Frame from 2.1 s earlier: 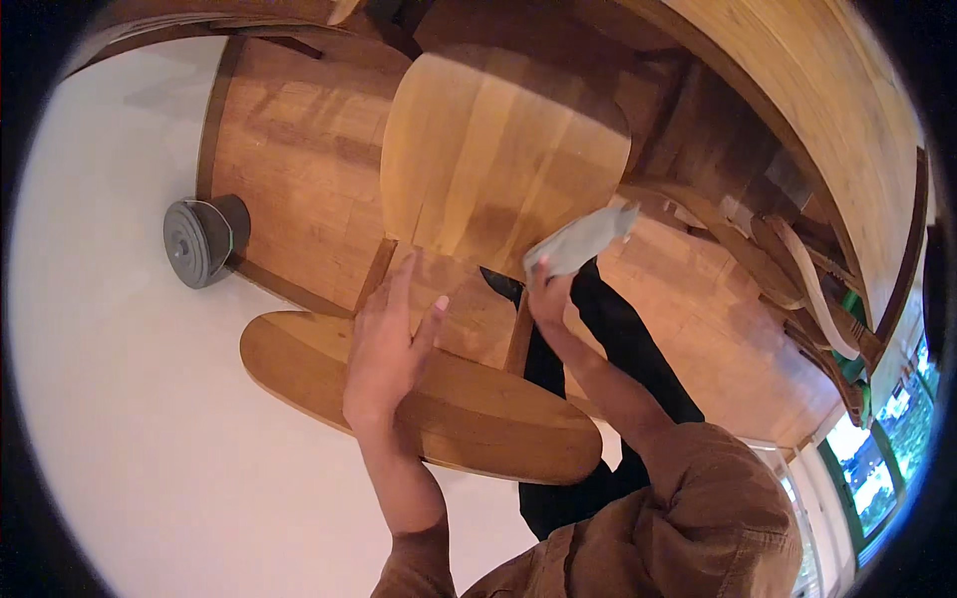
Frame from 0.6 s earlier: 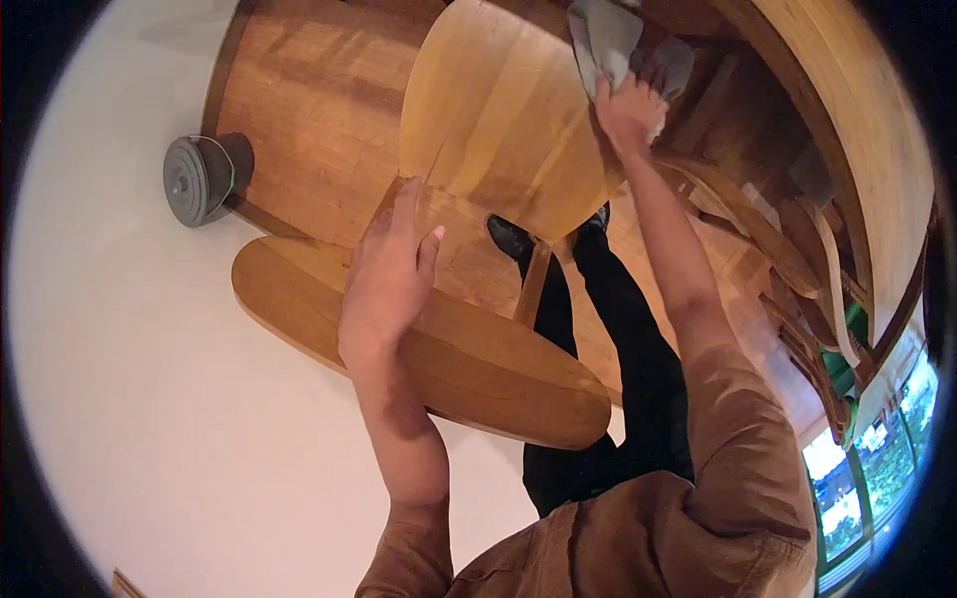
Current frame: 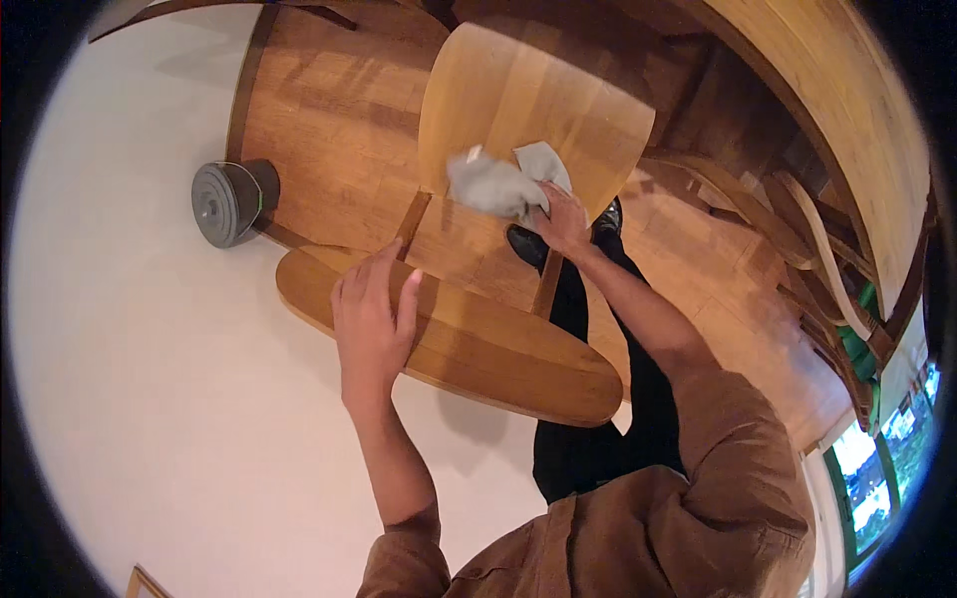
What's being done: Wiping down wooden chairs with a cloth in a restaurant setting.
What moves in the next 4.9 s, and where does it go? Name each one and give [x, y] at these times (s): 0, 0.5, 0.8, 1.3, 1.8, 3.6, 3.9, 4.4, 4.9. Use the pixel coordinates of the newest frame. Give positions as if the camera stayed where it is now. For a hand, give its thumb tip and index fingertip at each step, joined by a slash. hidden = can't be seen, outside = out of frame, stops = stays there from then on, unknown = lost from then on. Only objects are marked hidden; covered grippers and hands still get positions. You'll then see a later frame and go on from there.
gray cloth: [505, 182] [363, 239] [485, 244] [534, 230] [394, 282] [312, 229] [334, 289] [412, 308] [532, 329]
left hand: [416, 272]/[397, 237] [413, 298]/[407, 301] [414, 293]/[405, 304] [417, 284]/[405, 316] [378, 317]/[320, 301] [333, 230]/[286, 203] [327, 343]/[348, 300] [439, 333]/[446, 302] [544, 386]/[547, 346]
right hand: [524, 214]/[524, 179] [368, 256]/[381, 243] [501, 256]/[505, 242] [549, 253]/[551, 222] [419, 339]/[398, 303] [325, 286]/[312, 261] [375, 352]/[371, 342] [447, 330]/[425, 315] [572, 377]/[557, 364]

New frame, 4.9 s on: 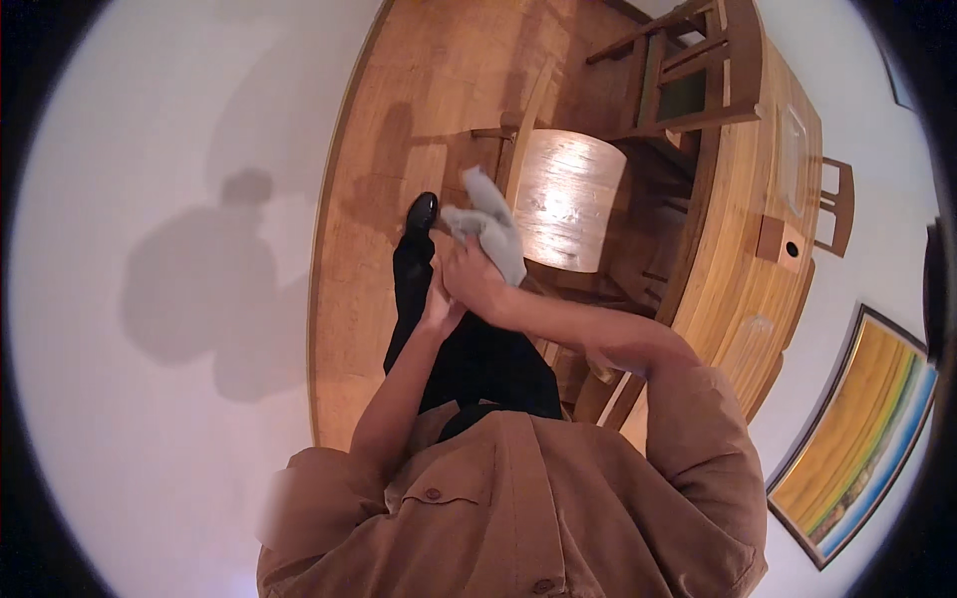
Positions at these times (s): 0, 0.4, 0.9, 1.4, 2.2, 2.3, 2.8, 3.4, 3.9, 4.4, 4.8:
gray cloth: [489, 227] [476, 267] [483, 258] [479, 269] [449, 234] [451, 234] [446, 228] [462, 268] [431, 218] [444, 253] [464, 89]
left hand: [445, 255]/[462, 245] [452, 267]/[480, 270] [405, 235]/[426, 245] [493, 200]/[471, 198] [466, 206]/[458, 215] [460, 208]/[453, 215] [477, 202]/[470, 207] [426, 235]/[438, 239] [432, 195]/[438, 202] [458, 213]/[465, 222] [464, 91]/[472, 96]
right hand: [456, 274]/[454, 259] [466, 289]/[466, 276] [504, 263]/[504, 256] [494, 257]/[480, 260] [450, 234]/[431, 225] [444, 233]/[426, 222] [465, 217]/[448, 224] [438, 257]/[439, 251] [466, 284]/[468, 277] [509, 262]/[511, 258] [470, 272]/[499, 251]

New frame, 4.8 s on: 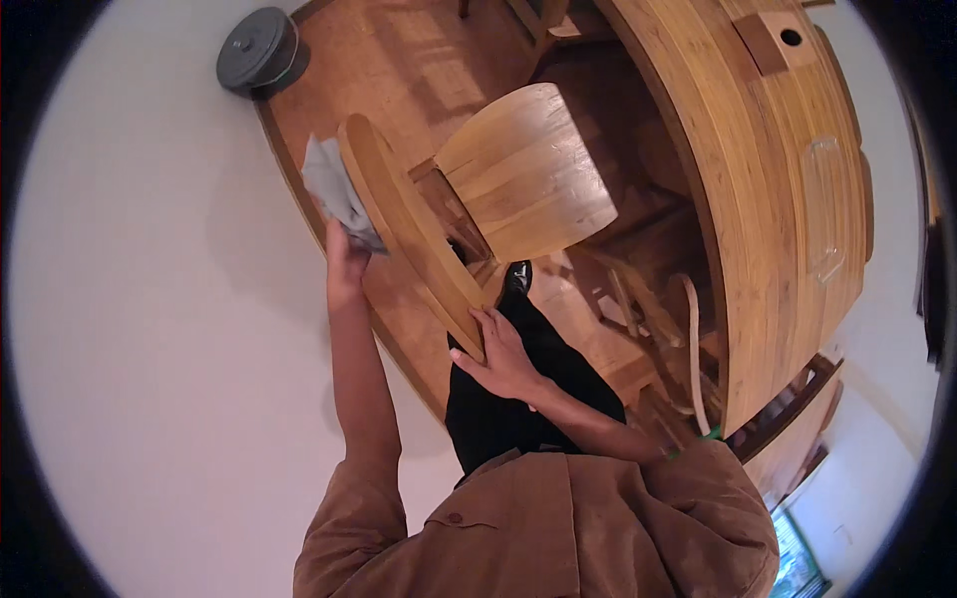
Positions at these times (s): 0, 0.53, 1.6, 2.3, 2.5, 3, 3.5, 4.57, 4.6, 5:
gray cloth: [339, 191] [396, 157] [434, 148] [431, 201] [431, 176] [341, 208] [322, 187] [399, 292] [402, 298] [438, 321]
left hand: [338, 197]/[355, 185] [392, 176]/[402, 172] [432, 158]/[430, 151] [396, 190]/[404, 189] [419, 206]/[427, 205] [367, 197]/[369, 188] [348, 194]/[344, 181] [397, 283]/[408, 270] [394, 284]/[404, 274] [452, 295]/[499, 303]
right hand: [457, 351]/[478, 305] [456, 352]/[478, 311] [460, 369]/[474, 322] [464, 360]/[479, 316] [463, 356]/[479, 313] [453, 341]/[475, 302] [442, 334]/[464, 296] [466, 314]/[472, 293] [466, 313]/[472, 294] [450, 313]/[466, 289]

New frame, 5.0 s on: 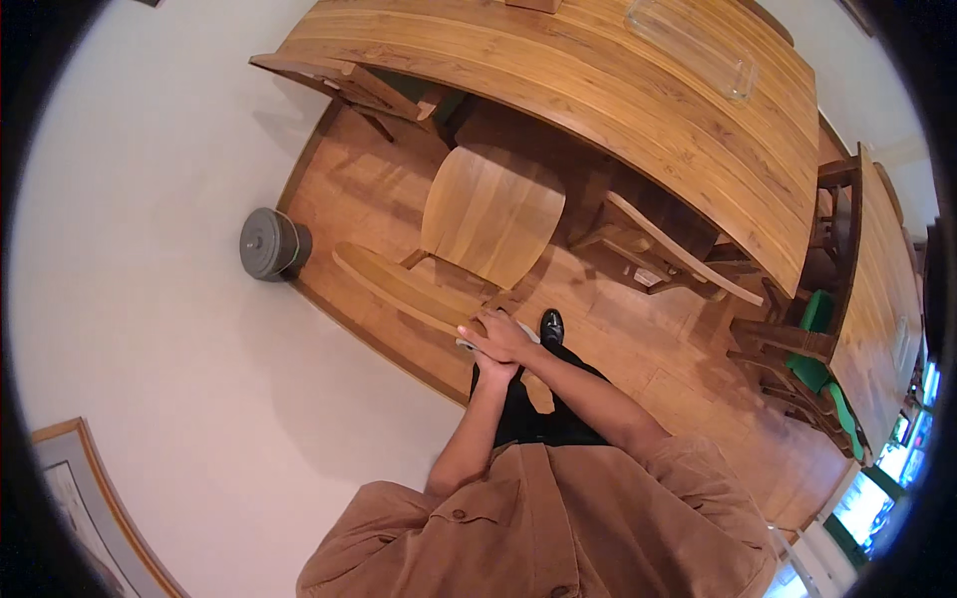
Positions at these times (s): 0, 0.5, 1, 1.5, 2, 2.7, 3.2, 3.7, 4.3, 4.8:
gray cloth: [467, 344] [393, 329] [328, 260] [345, 247] [470, 293] [526, 381] [502, 320] [457, 326] [504, 352] [377, 326]
left hand: [465, 320]/[506, 310] [370, 320]/[382, 305] [308, 247]/[312, 246] [332, 235]/[349, 226] [479, 292]/[467, 280] [517, 399]/[519, 392] [480, 301]/[495, 295] [470, 328]/[453, 322] [516, 346]/[504, 329] [349, 268]/[363, 293]
right hand: [462, 328]/[477, 313] [466, 323]/[482, 311] [464, 335]/[478, 316] [477, 337]/[491, 314] [477, 325]/[500, 286] [561, 321]/[565, 328] [489, 339]/[487, 301] [494, 336]/[490, 308] [512, 287]/[515, 290] [444, 289]/[467, 295]

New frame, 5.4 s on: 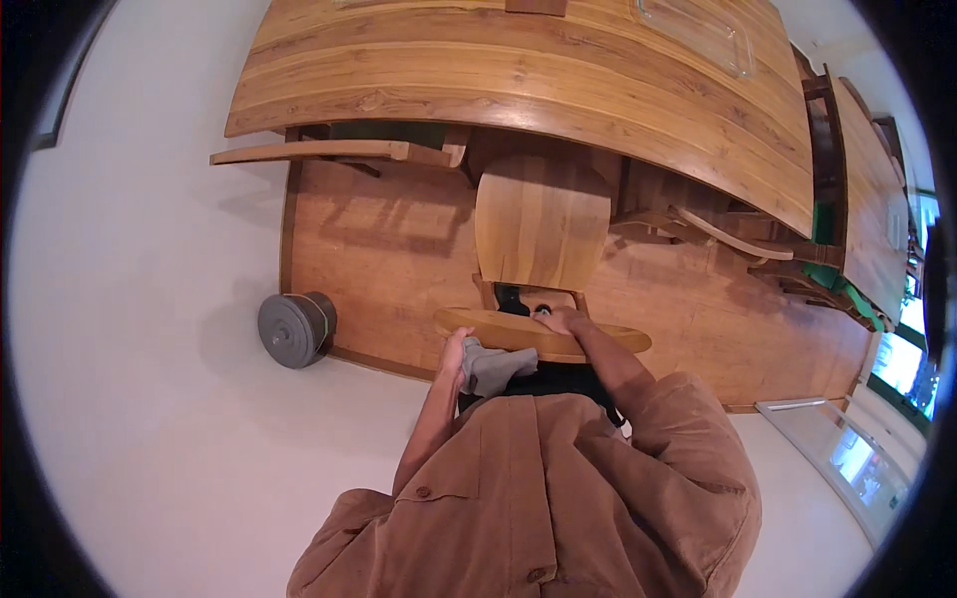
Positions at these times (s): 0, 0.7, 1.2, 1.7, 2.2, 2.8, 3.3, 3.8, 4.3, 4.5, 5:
gray cloth: [495, 366] [509, 272] [521, 221] [510, 216] [497, 214] [516, 281] [579, 338] [684, 294] [683, 263] [694, 259] [691, 341]
wooden chair with oval backrest: [540, 242] [556, 195] [549, 207] [548, 204] [548, 203] [548, 185] [573, 179] stops
wooden chair with oval backrest: [703, 227] [703, 227] [703, 227] [703, 227] [703, 227] [703, 227] [703, 227] [693, 228] [687, 234] [694, 234] [707, 263]
left hand: [469, 326]/[474, 322] [486, 225]/[485, 223] [500, 171]/[499, 175] [488, 169]/[487, 173] [478, 167]/[482, 175] [479, 226]/[499, 239] [539, 310]/[566, 308] [672, 250]/[662, 261] [674, 214]/[661, 224] [682, 219]/[669, 222] [675, 308]/[662, 303]
right hand: [531, 309]/[551, 313] [549, 223]/[563, 231] [554, 188]/[562, 194] [548, 182]/[559, 187] [539, 177]/[553, 181] [562, 178]/[573, 183] [688, 240]/[693, 222] [726, 228]/[727, 236] [698, 226]/[686, 225] [699, 229]/[689, 228] [687, 304]/[686, 303]

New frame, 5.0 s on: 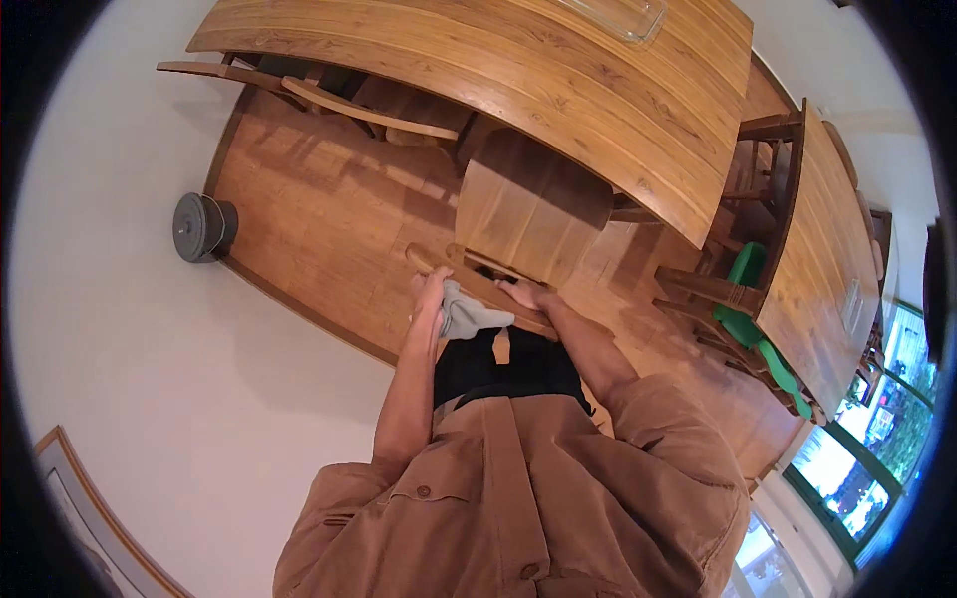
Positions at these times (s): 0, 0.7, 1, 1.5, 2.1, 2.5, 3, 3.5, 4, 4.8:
gray cloth: [470, 312] [437, 376] [440, 371] [494, 410] [628, 365] [589, 342] [559, 359] [630, 295] [575, 269] [508, 235]
wooden chair with oval backrest: [520, 232] [510, 273] [522, 275] [528, 308] [504, 302] stops
left hand: [451, 265]/[444, 259] [421, 330]/[413, 329] [426, 324]/[420, 328] [441, 407]/[456, 396] [598, 360]/[573, 333] [566, 346]/[527, 335] [530, 424]/[511, 381] [557, 317]/[562, 299] [537, 304]/[541, 287] [502, 286]/[485, 289]
right hand: [495, 278]/[511, 284] [471, 334]/[488, 343] [479, 332]/[489, 331] [520, 365]/[511, 352] [685, 330]/[624, 319] [621, 307]/[584, 296] [640, 318]/[613, 296] [674, 240]/[649, 238] [599, 228]/[586, 215] [559, 177]/[552, 182]

